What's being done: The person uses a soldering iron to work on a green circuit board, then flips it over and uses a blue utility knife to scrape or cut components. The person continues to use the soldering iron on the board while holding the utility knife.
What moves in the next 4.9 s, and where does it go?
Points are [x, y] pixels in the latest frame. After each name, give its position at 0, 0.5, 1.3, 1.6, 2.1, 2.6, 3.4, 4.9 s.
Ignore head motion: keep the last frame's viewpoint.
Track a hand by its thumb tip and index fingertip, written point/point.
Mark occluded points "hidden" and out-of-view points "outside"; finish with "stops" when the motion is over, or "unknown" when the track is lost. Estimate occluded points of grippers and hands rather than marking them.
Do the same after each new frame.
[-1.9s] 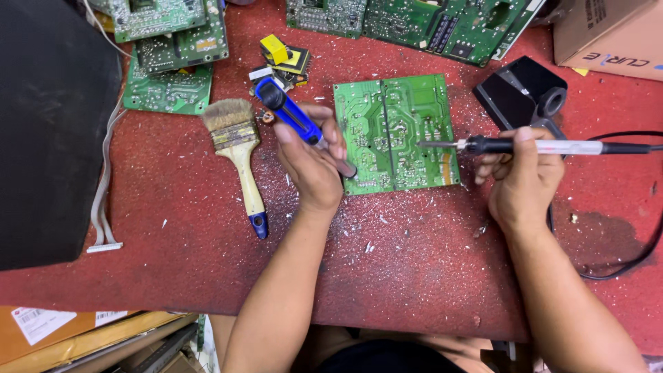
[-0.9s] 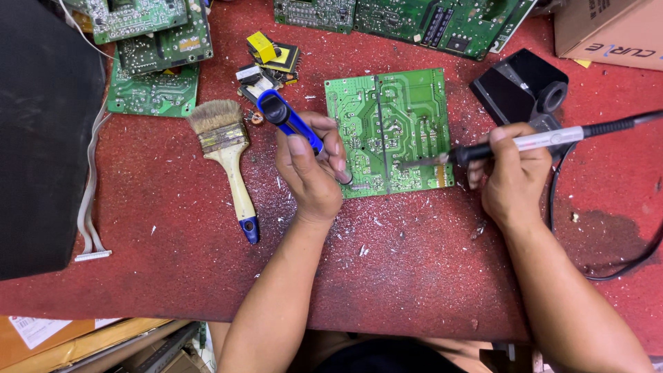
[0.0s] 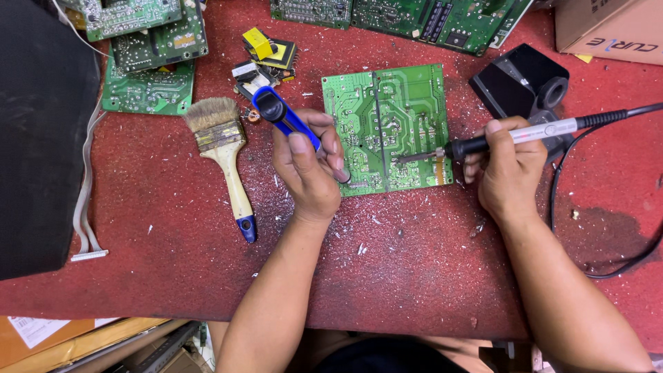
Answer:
soldering iron: [511, 137] [510, 134] [509, 139] [510, 136] [514, 138] [513, 144] [503, 193] [514, 166]
left hand: [296, 137]/[326, 123] [299, 137]/[326, 123] [301, 136]/[326, 123] [302, 136]/[325, 122] [302, 135]/[324, 122] [304, 136]/[325, 122] [304, 136]/[324, 121] [321, 133]/[330, 119]
right hand: [494, 121]/[487, 135] [496, 117]/[488, 129] [492, 122]/[489, 135] [493, 121]/[488, 136] [497, 122]/[493, 133] [493, 126]/[484, 141] [459, 173]/[463, 176] [487, 148]/[485, 157]

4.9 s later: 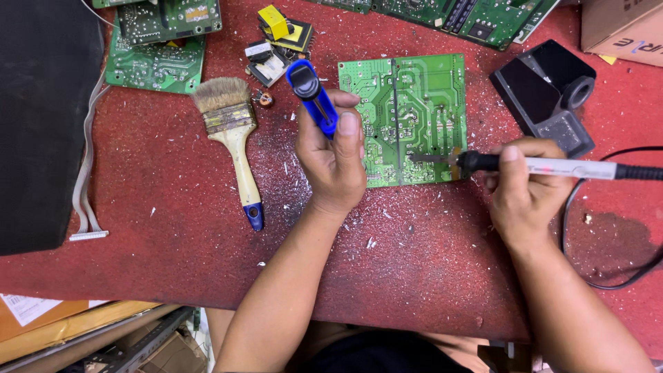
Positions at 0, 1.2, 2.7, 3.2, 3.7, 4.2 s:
blue desoldering pump: [325, 115] [330, 112] [345, 110] [347, 113] [320, 146] [310, 125]
soldering iron: [537, 166] [526, 181] [523, 182] stops
left hand: [347, 119]/[353, 105] [353, 118]/[337, 88] [364, 112]/[350, 77] [366, 112]/[355, 83] [279, 140]/[347, 166] [288, 112]/[306, 86]
right hand: [510, 145]/[505, 155] [492, 163]/[488, 164] [485, 168]/[475, 161] stops

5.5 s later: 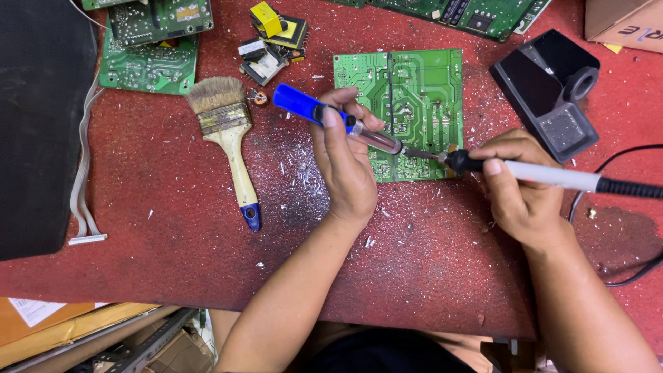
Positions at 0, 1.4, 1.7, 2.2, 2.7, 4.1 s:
blue desoldering pump: [338, 119] [263, 122] [318, 124] [297, 96] [297, 107] [349, 123]
soldering iron: [528, 172] [545, 145] [543, 147] [539, 148] [529, 160] [541, 140]
left hand: [329, 116]/[350, 95] [237, 112]/[251, 89] [274, 134]/[336, 105] [299, 92]/[298, 64] [267, 134]/[328, 104] [355, 132]/[384, 123]
right hand: [492, 160]/[477, 153] [523, 131]/[509, 133] [514, 132]/[502, 135] [504, 137]/[503, 132] [492, 148]/[492, 141] [510, 127]/[506, 132]

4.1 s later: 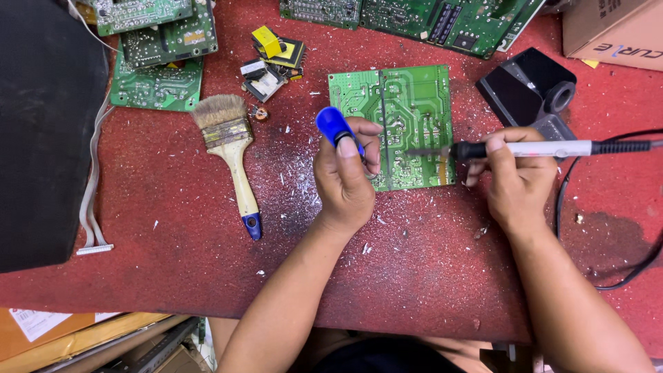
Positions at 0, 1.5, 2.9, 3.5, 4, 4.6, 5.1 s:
blue desoldering pump: [343, 136] [347, 138] [352, 139] [359, 139] stops
soldering iron: [524, 149] [522, 144] [515, 141] [514, 140] [511, 148] [510, 154] [510, 157]
left hand: [348, 143]/[376, 135] [353, 145]/[378, 136] [357, 145]/[382, 136] [365, 146]/[387, 137] stops
right hand: [495, 138]/[491, 143] [495, 131]/[494, 138] [482, 130]/[484, 136] [474, 132]/[477, 137] [468, 141]/[470, 143] [470, 145]/[467, 144] [470, 151]/[466, 143]

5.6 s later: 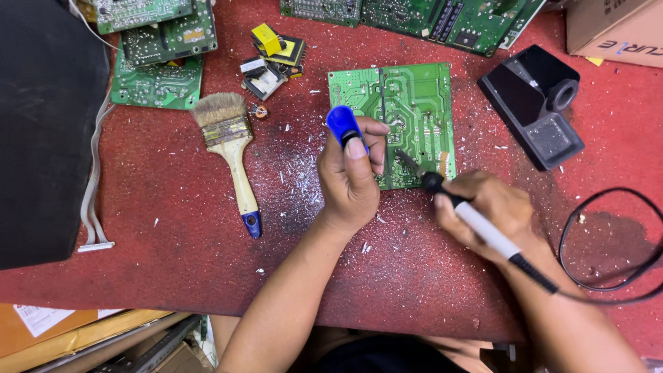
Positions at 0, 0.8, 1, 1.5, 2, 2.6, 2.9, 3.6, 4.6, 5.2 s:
blue desoldering pump: [350, 136] [344, 130] [346, 131] [343, 129] [342, 128] [341, 127] [343, 127] [345, 128] [347, 129] [338, 129]
soldering iron: [472, 218] [476, 224] [481, 234] [481, 226] [485, 226] [487, 212] [497, 202] [495, 202] [509, 181] [507, 182]
left hand: [353, 143]/[383, 134] [346, 139]/[376, 129] [347, 139]/[377, 131] [346, 137]/[377, 130] [345, 135]/[376, 130] [347, 135]/[373, 128] [350, 137]/[374, 128] [350, 137]/[376, 129] [351, 137]/[378, 130] [336, 136]/[372, 130]
right hand: [439, 199]/[445, 186] [441, 201]/[446, 197] [442, 207]/[447, 208] [445, 201]/[449, 199] [447, 201]/[450, 200] [450, 189]/[456, 187] [459, 182]/[464, 182] [450, 184]/[459, 176] [465, 165]/[463, 162] [463, 170]/[461, 164]

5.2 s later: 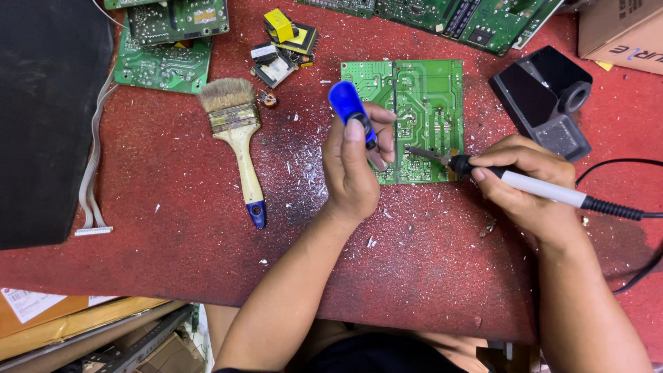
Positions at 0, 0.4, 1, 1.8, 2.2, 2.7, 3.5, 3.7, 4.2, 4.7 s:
blue desoldering pump: [356, 119] [358, 119] [357, 118] [359, 118] [358, 116] [321, 104] [353, 120] [357, 118] [362, 114] [358, 112]
soldering iron: [520, 181] [517, 186] [517, 188] [523, 186] [530, 193] [537, 171] [501, 187] [532, 182] outside [627, 120]
green circuit board: [402, 122] [402, 122] [402, 122] [402, 122] [402, 122] [404, 122] [409, 116] [413, 116] stops
left hand: [355, 126]/[390, 123] [359, 125]/[392, 122] [359, 124]/[390, 121] [360, 126]/[393, 122] [359, 123]/[392, 120] [340, 106]/[318, 122] [370, 131]/[354, 129] [376, 130]/[361, 129] [379, 125]/[373, 123] [370, 128]/[365, 130]
right hand: [476, 168]/[474, 162] [471, 175]/[471, 167] [473, 183]/[466, 173] [475, 180]/[471, 167] [477, 185]/[473, 177] [488, 155]/[485, 149] [463, 173]/[462, 160] [500, 159]/[493, 158] outside [584, 105]/[577, 128]

